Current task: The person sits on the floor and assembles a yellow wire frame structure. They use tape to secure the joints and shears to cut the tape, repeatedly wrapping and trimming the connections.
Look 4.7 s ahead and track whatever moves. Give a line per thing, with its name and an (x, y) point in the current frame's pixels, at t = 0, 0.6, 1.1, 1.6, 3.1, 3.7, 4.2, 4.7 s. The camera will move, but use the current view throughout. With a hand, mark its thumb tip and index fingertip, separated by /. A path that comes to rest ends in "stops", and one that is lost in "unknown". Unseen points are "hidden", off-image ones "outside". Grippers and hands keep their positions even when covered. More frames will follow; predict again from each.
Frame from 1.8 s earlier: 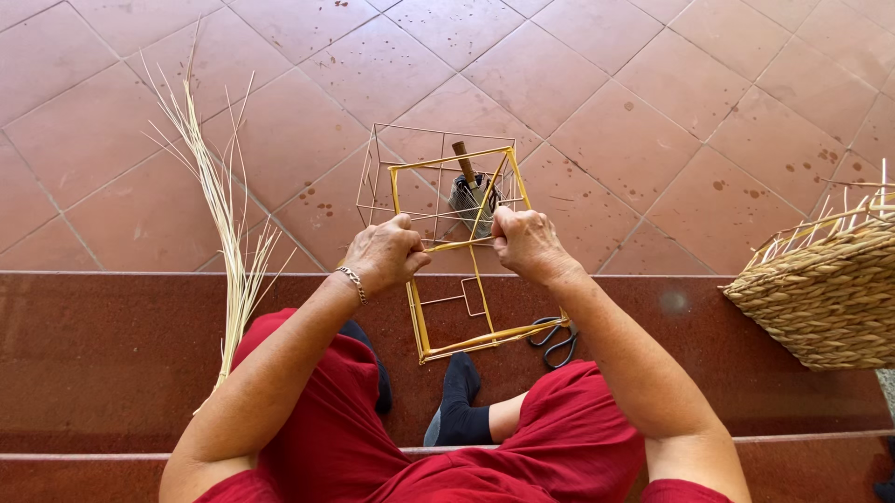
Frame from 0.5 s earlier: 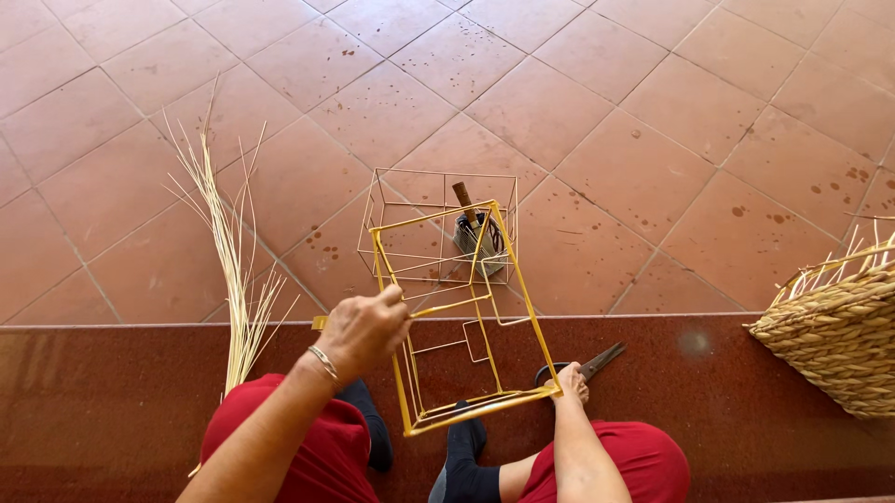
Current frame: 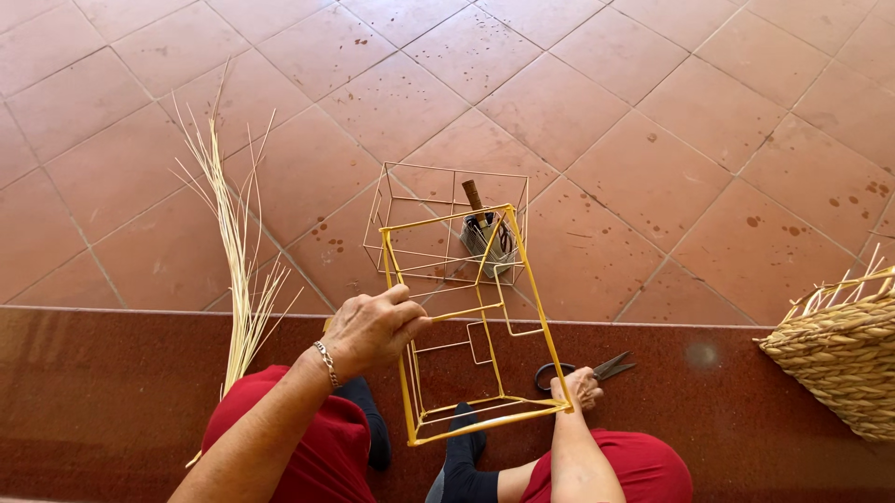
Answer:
yellow wire frame: (468, 321) (462, 317) (462, 314) (461, 311) (467, 300) stops
roll of yellow tape: (369, 326) (417, 336) (410, 329) (404, 323) (404, 323) (404, 323) (404, 323) (420, 313)
black-handled shears: (585, 374) (582, 380) (590, 363) (613, 349) (570, 343) (570, 349) (599, 367) (584, 410)
left hand: (422, 325)/(421, 321) (410, 334)/(410, 320) (478, 302)/(477, 303) (491, 298)/(486, 300) (469, 292)/(474, 288) outside outside (392, 325)/(398, 301)
right hand: (555, 381)/(582, 371) (559, 386)/(579, 383) (572, 354)/(584, 366) (602, 336)/(607, 342) (558, 346)/(559, 341) (559, 359)/(560, 343) (588, 373)/(588, 359) (603, 478)/(562, 394)

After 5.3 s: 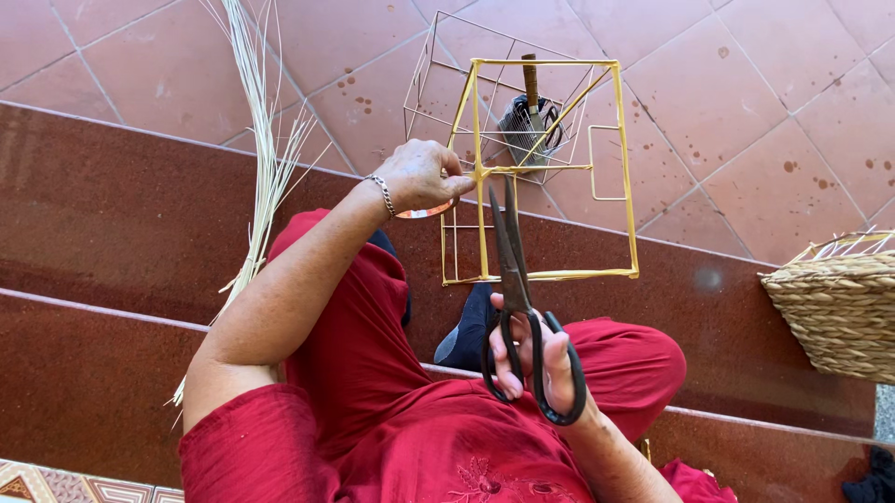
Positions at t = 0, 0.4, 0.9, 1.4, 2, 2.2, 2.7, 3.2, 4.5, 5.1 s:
yellow wire frame: (543, 175) (543, 175) (543, 175) (543, 175) (539, 170) (528, 175) (531, 155) (490, 153) (526, 170) (526, 170)
roll of yellow tape: (427, 204) (435, 206) (446, 205) hidden hidden hidden (432, 223) (433, 175) (484, 292) (487, 296)
black-handled shears: (519, 307) (507, 290) (510, 281) (500, 267) (680, 277) (625, 278) (574, 279) stops
left hand: (473, 185)/(461, 184) (465, 176)/(459, 176) (464, 177)/(460, 178) (462, 188)/(456, 183) (466, 299)/(467, 295) (472, 289)/(472, 284) (471, 204)/(473, 200) (480, 140)/(476, 140) (507, 286)/(515, 278) (514, 296)/(514, 288)
right hand: (569, 341)/(495, 296) (550, 299)/(485, 287) (554, 279)/(490, 283) (525, 259)/(480, 264) (687, 268)/(676, 266) (616, 265)/(614, 269) (552, 287)/(573, 290) (514, 254)/(508, 254) (522, 288)/(528, 278) (559, 276)/(570, 282)

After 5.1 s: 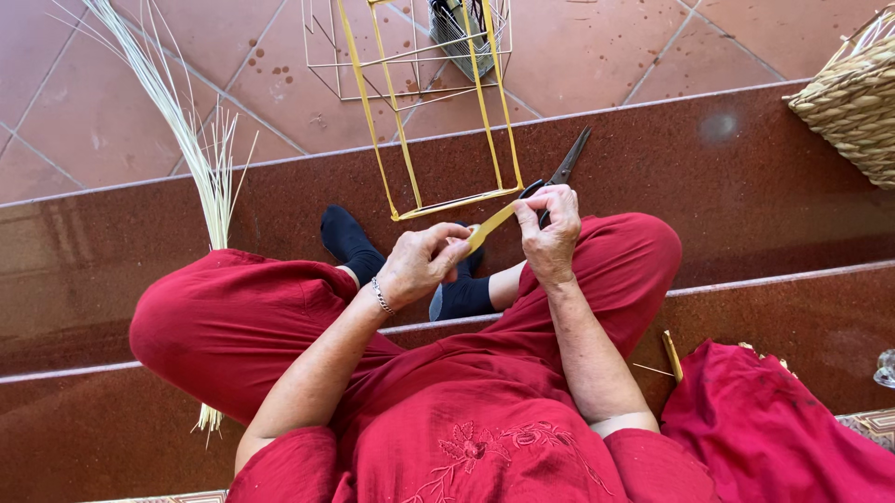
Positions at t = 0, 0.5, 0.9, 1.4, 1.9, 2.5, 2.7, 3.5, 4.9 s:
yellow wire frame: (434, 98) (434, 98) (438, 90) (429, 87) (404, 175) (365, 129) (352, 123) (359, 141) (326, 144)
roll of yellow tape: (464, 240) (424, 261) (417, 238) (386, 196) (339, 245) (305, 176) (292, 182) (376, 302) hidden
left hand: (465, 248)/(467, 237) (431, 227)/(409, 230) (415, 203)/(414, 204) (377, 142)/(370, 163) (329, 149)/(348, 178) (284, 102)/(259, 71) (276, 139)/(274, 119) (403, 305)/(387, 289) (343, 267)/(332, 246)
right hand: (514, 205)/(528, 209) (495, 212)/(501, 212) (485, 203)/(488, 202) (487, 166)/(494, 164) (496, 210)/(505, 208) (433, 99)/(440, 101) (427, 91)/(431, 92) (516, 194)/(525, 197) (506, 194)/(507, 191)

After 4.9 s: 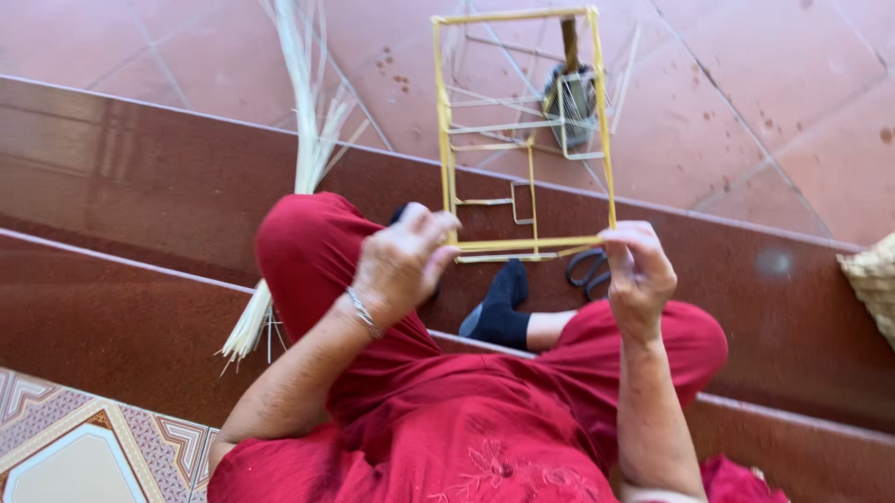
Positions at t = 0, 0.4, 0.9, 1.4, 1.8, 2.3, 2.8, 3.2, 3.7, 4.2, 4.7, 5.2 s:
yellow wire frame: (523, 140) (518, 151) (524, 150) (544, 145) (552, 153) (554, 144) (555, 147) (531, 140) (539, 155) (545, 142) (512, 166) (513, 144)
roll of yellow tape: hidden (384, 247) (396, 238) (473, 246) (491, 255) (492, 245) (476, 246) (464, 247) (476, 268) (478, 262) hidden hidden
black-handled shears: (592, 268) (592, 268) (592, 268) (592, 268) (592, 268) (592, 268) (592, 268) (592, 268) (605, 269) (628, 252) (736, 253) (577, 362)
left hand: (453, 252)/(451, 231) (460, 253)/(453, 246) (463, 255)/(465, 250) (487, 273)/(481, 264) (501, 281)/(495, 272) (491, 269)/(494, 260) (491, 276)/(487, 266) (473, 256)/(460, 252) (483, 283)/(474, 279) (487, 275)/(483, 229) (494, 279)/(497, 268) (474, 271)/(471, 263)
right hand: (608, 240)/(612, 237) (589, 247)/(596, 238) (603, 231)/(609, 223) (576, 269)/(573, 260) (614, 234)/(590, 223) (612, 217)/(580, 208) (540, 234)/(494, 225) (661, 258)/(641, 254) (581, 272)/(602, 273) (614, 248)/(639, 261) (692, 259)/(702, 249) (593, 392)/(551, 343)

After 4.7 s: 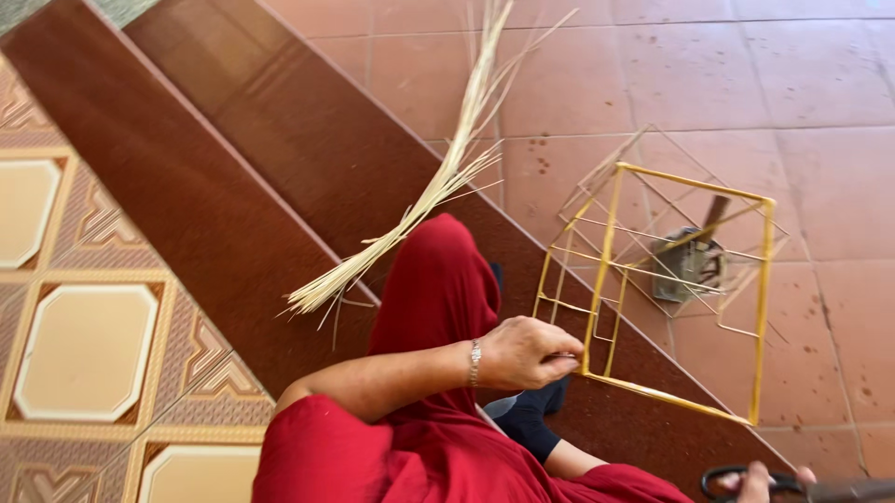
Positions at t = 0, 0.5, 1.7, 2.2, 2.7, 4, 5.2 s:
yellow wire frame: (657, 291) (672, 278) stops
roll of yellow tape: hidden hidden (537, 348) (540, 354) (569, 369) (571, 373) (576, 273)
black-handled shears: (790, 486) (601, 490) (561, 427) (670, 471) (667, 406) (676, 440) (676, 440)
left hand: (573, 368)/(579, 361) (560, 351)/(558, 343) (555, 354)/(555, 349) (549, 357)/(549, 350) (567, 373)/(565, 364) (567, 371)/(568, 364) (595, 281)/(586, 247)
right hand: (743, 465)/(756, 462) outside/(579, 456) (560, 458)/(556, 414) outside/(672, 447) (671, 390)/(682, 403) (635, 411)/(649, 402) (728, 302)/(732, 309)

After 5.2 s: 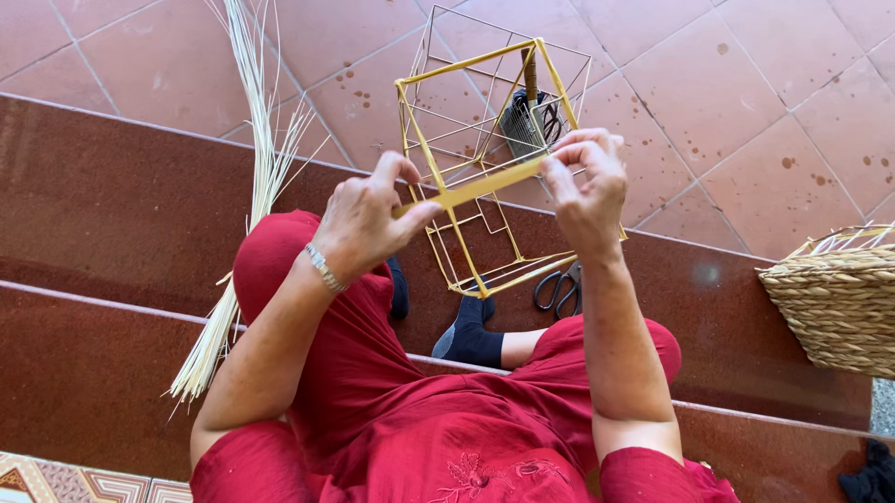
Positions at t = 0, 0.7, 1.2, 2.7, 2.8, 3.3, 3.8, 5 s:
yellow wire frame: (496, 175) (512, 173) (507, 177) (519, 191) (524, 190) (529, 198) (525, 198) (471, 183)
roll of yellow tape: (413, 210) (436, 187) hidden hidden hidden (440, 215) (432, 230) (403, 230)
left hand: (432, 207)/(408, 179) (463, 185)/(429, 179) (462, 185)/(449, 186) (464, 194)/(458, 191) (469, 194)/(463, 190) (442, 206)/(433, 168) (448, 208)/(451, 197) (390, 209)/(402, 201)
right hand: (549, 161)/(554, 166) (554, 147)/(560, 156) (546, 148)/(547, 147) (516, 178)/(529, 139) (497, 183)/(492, 154) (454, 206)/(460, 196) (448, 199)/(461, 195) (561, 291)/(576, 291)

